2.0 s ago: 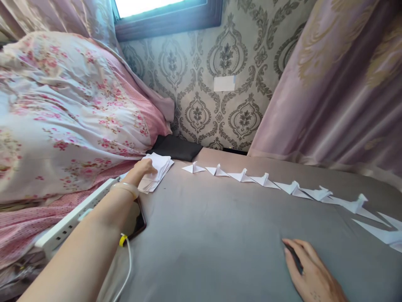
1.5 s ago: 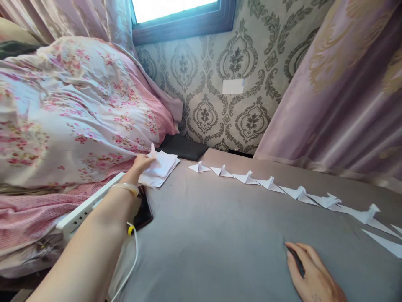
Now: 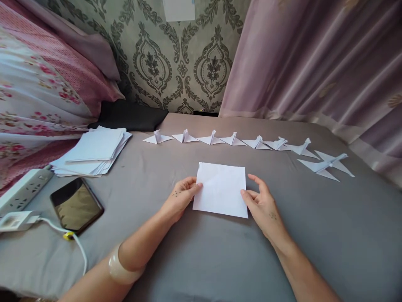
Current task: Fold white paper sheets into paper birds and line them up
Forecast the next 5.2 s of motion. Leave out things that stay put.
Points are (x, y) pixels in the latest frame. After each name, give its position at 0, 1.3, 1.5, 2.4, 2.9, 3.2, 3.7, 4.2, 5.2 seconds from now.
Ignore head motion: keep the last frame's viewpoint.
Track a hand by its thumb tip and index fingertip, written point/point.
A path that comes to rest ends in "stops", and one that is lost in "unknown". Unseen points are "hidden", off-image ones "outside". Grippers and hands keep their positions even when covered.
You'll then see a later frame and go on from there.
white paper sheet: (221, 189) (218, 211) (218, 213) (220, 196) (221, 185) (220, 185) stops
left hand: (207, 183)/(207, 183) (203, 181)/(199, 182) (200, 177)/(198, 186) (205, 219)/(209, 207) (202, 187)/(198, 199) (202, 187)/(197, 196) (202, 187)/(197, 197) (201, 186)/(196, 196) (200, 191)/(205, 188)
right hand: (242, 190)/(248, 176) (238, 194)/(232, 197) (241, 192)/(236, 202) (249, 212)/(233, 210) (239, 190)/(243, 206) (237, 190)/(243, 202) (238, 192)/(243, 204) (238, 190)/(245, 202) (207, 215)/(207, 194)

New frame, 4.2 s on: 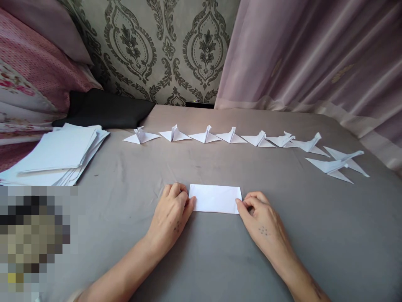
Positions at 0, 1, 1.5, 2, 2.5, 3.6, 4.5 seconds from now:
white paper sheet: (215, 199) (215, 199) (215, 201) (214, 198) (212, 210) (211, 202) (206, 200)
left hand: (193, 199)/(187, 210) (191, 204)/(198, 199) (184, 203)/(190, 200) (192, 205)/(190, 198) (202, 218)/(215, 211) (199, 211)/(194, 226) (190, 204)/(186, 220)
right hand: (238, 200)/(247, 215) (201, 236)/(200, 208) (232, 231)/(229, 215) (240, 214)/(241, 213) (237, 237)/(225, 241) (233, 205)/(231, 212) (228, 198)/(237, 208)

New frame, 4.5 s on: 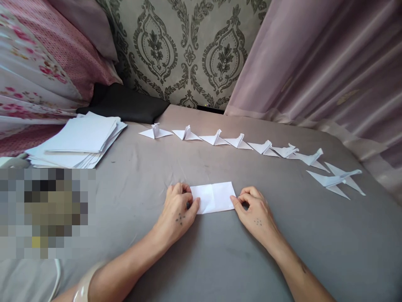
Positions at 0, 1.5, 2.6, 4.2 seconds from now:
left hand: (198, 199)/(193, 213) (198, 210)/(201, 201) (188, 198)/(193, 193) (182, 175)/(183, 175)
right hand: (233, 198)/(239, 208) (216, 226)/(211, 206) (247, 222)/(239, 213) (215, 199)/(212, 198)

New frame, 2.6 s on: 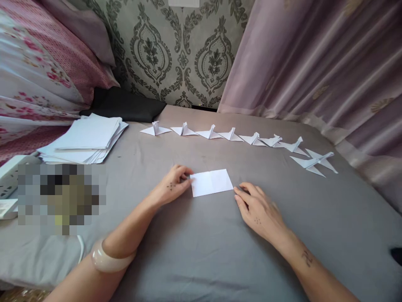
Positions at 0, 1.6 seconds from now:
left hand: (190, 181)/(193, 178) (184, 161)/(184, 162)
right hand: (240, 196)/(233, 192) (212, 178)/(210, 178)

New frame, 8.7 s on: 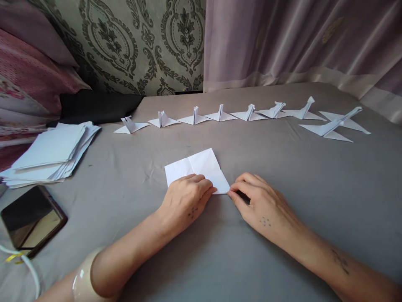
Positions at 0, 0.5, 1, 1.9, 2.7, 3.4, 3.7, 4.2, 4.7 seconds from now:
left hand: (213, 188)/(204, 198) (214, 185)/(205, 191) (214, 185)/(208, 190) (214, 185)/(206, 191) (214, 185)/(206, 191) (214, 185)/(207, 190) (214, 185)/(208, 190) (214, 185)/(208, 191) (195, 191)/(190, 190)
right hand: (234, 192)/(231, 198) (235, 190)/(238, 199) (248, 190)/(234, 194) (254, 201)/(230, 203) (257, 208)/(230, 204) (258, 209)/(232, 205) (260, 214)/(234, 209) (237, 198)/(217, 196) (220, 211)/(212, 199)

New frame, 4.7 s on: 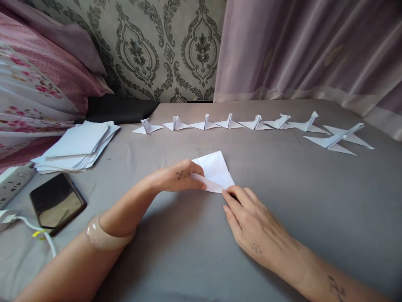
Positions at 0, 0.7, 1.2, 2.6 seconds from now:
white paper sheet: (209, 173) (209, 173) (210, 173) (224, 168)
left hand: (206, 187)/(200, 188) (204, 187)/(198, 185) (207, 180)/(196, 183) (184, 183)/(202, 178)
right hand: (228, 207)/(221, 197) (222, 205)/(217, 190) (218, 206)/(213, 188) (236, 192)/(222, 188)

